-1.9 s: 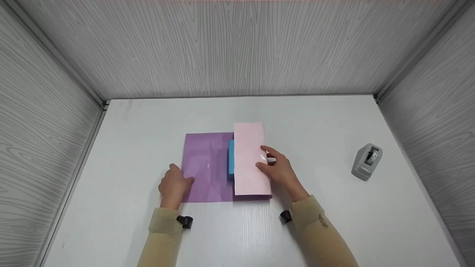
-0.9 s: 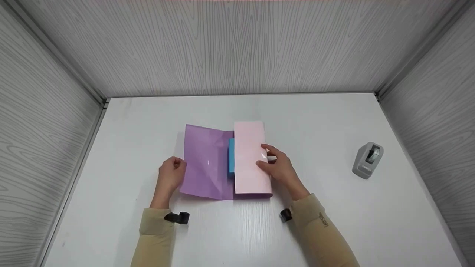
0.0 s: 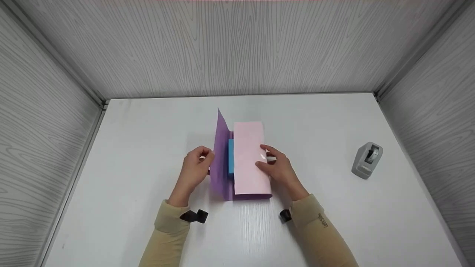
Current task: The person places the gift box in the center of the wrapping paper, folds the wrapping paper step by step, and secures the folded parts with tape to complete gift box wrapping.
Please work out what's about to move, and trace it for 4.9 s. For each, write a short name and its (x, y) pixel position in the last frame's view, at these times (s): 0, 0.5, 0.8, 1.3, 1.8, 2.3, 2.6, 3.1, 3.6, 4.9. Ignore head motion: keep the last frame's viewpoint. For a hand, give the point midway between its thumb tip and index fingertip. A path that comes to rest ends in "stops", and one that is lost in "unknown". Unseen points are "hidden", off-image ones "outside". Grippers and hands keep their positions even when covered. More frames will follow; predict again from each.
left hand: (212, 151) (230, 150) (238, 152) stops

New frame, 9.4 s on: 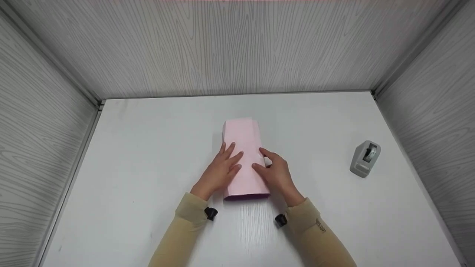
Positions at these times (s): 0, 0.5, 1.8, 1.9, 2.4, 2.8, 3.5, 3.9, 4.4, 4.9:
right hand: (254, 152) (254, 153) (255, 153) (255, 153) (272, 156) (317, 154) (365, 160) stops

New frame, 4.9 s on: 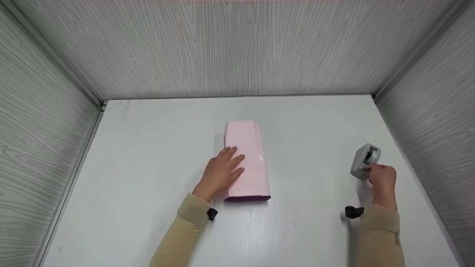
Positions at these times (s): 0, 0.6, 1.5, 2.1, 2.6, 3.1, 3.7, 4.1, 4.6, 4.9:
piece of clear tape: hidden (367, 168) (365, 171) (364, 173) (363, 174) (362, 175) (309, 162) (278, 152) (261, 147) (257, 147)

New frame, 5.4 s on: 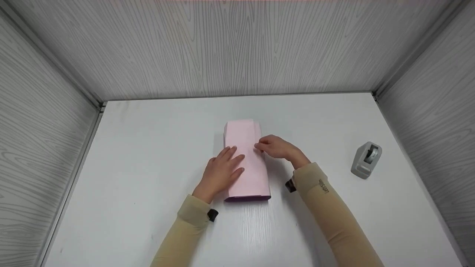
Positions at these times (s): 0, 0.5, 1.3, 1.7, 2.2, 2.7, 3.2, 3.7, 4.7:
right hand: (254, 146) (256, 147) (262, 147) (263, 149) (263, 147) (262, 146) (264, 147) (264, 150) (261, 153)

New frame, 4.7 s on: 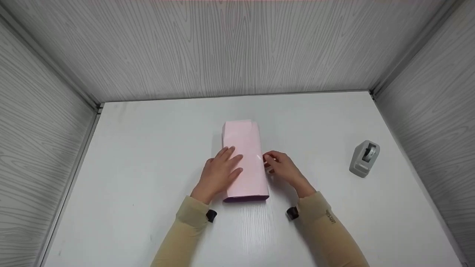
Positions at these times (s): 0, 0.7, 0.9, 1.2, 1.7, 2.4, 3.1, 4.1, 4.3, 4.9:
pink and purple wrapping paper: (243, 160) (243, 159) (243, 160) (243, 159) (245, 151) stops
left hand: (238, 158) (232, 160) (228, 164) (230, 168) (231, 159) (231, 159) (235, 157) stops
right hand: (260, 153) (255, 164) (253, 166) (253, 166) (254, 156) stops

